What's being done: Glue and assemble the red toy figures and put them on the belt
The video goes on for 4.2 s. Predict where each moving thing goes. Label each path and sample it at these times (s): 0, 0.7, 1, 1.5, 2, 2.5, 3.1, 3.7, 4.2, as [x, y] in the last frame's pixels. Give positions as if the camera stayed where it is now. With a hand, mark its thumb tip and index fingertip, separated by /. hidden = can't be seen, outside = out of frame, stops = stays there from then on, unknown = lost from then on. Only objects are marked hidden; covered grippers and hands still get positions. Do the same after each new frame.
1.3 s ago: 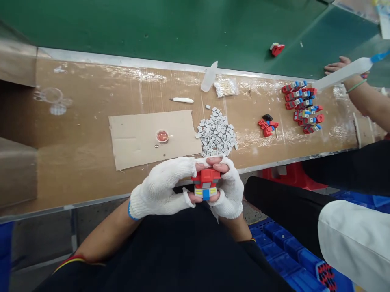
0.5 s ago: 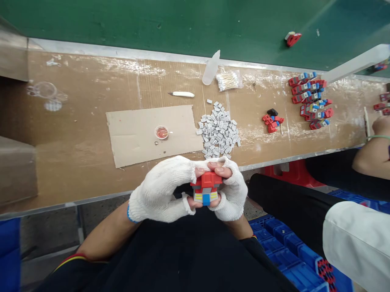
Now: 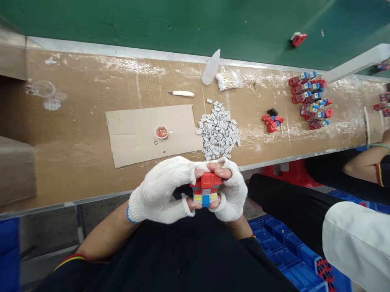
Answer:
left hand: [203, 206]/[214, 181] [201, 203]/[210, 182] [200, 207]/[212, 179] [204, 210]/[216, 177] [204, 212]/[216, 178] [205, 213]/[219, 176] [205, 214]/[221, 182] [208, 213]/[226, 183] unknown
right hand: [204, 198]/[209, 170] [202, 198]/[209, 171] [197, 196]/[209, 172] [204, 199]/[210, 173] [204, 201]/[209, 172] [204, 203]/[210, 173] [203, 202]/[210, 173] [199, 206]/[211, 176] [196, 203]/[211, 179]

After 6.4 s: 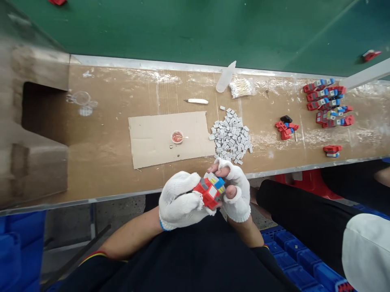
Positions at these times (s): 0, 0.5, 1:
right hand: [227, 189]/[214, 175] [241, 193]/[219, 178] [235, 213]/[212, 175]

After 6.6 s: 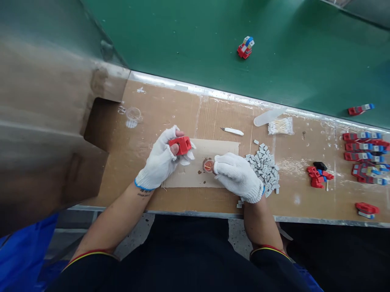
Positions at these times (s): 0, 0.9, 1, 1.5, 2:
red toy figure with light blue windows: [180, 146] [171, 150] [174, 147] [179, 140] [181, 139]
left hand: [179, 144]/[182, 137] [172, 149]/[177, 140] [173, 146]/[178, 137] [170, 131]/[178, 130] [178, 133]/[179, 130]
right hand: [216, 168]/[214, 177] [216, 166]/[216, 175] stops

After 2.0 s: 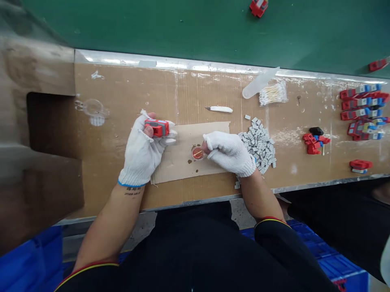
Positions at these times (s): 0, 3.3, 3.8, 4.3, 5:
red toy figure with light blue windows: [157, 128] hidden hidden hidden [156, 143]
cotton swab glue applicator: [200, 152] [200, 166] [202, 165] [209, 164] [204, 153]
right hand: [204, 149]/[207, 158] [198, 165]/[200, 171] [199, 165]/[204, 172] [211, 161]/[219, 168] [262, 125]/[259, 121]

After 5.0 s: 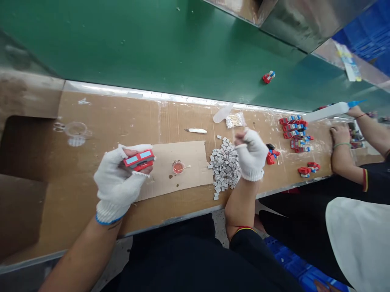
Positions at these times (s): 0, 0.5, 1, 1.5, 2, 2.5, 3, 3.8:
red toy figure with light blue windows: [139, 161] [145, 157] [163, 181] [165, 184] [165, 183] [165, 187] [163, 189] [155, 185]
small gray plastic plate: hidden hidden [176, 190] [171, 189] [168, 190] [166, 196] [164, 198] hidden
left hand: [155, 163]/[139, 155] [154, 168]/[143, 152] [172, 190]/[162, 181] unknown
right hand: [228, 143]/[225, 141] [221, 139]/[221, 144] [169, 190]/[179, 191] [162, 188]/[176, 190] [156, 189]/[173, 194] [165, 195]/[169, 202] [161, 197]/[164, 206] [152, 191]/[151, 194]

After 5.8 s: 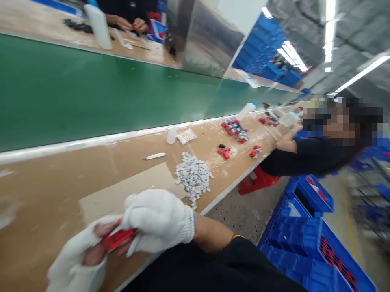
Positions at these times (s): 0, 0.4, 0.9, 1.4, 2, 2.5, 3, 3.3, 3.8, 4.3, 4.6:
red toy figure with light blue windows: [120, 236] [130, 231] [132, 238] [132, 238] [136, 241] [137, 241] [134, 242] [135, 244] [132, 242] [134, 239] [138, 240]
small gray plastic plate: hidden [129, 227] hidden hidden hidden hidden hidden hidden hidden [134, 234] [138, 235]
right hand: [103, 257]/[122, 234] [125, 249]/[136, 233] [129, 247]/[131, 237] [128, 253]/[132, 236] [132, 259]/[132, 240] [121, 275]/[134, 240] [124, 271]/[130, 243] [127, 269]/[132, 247] [123, 263]/[134, 241] [134, 266]/[141, 230] [133, 259]/[141, 236]

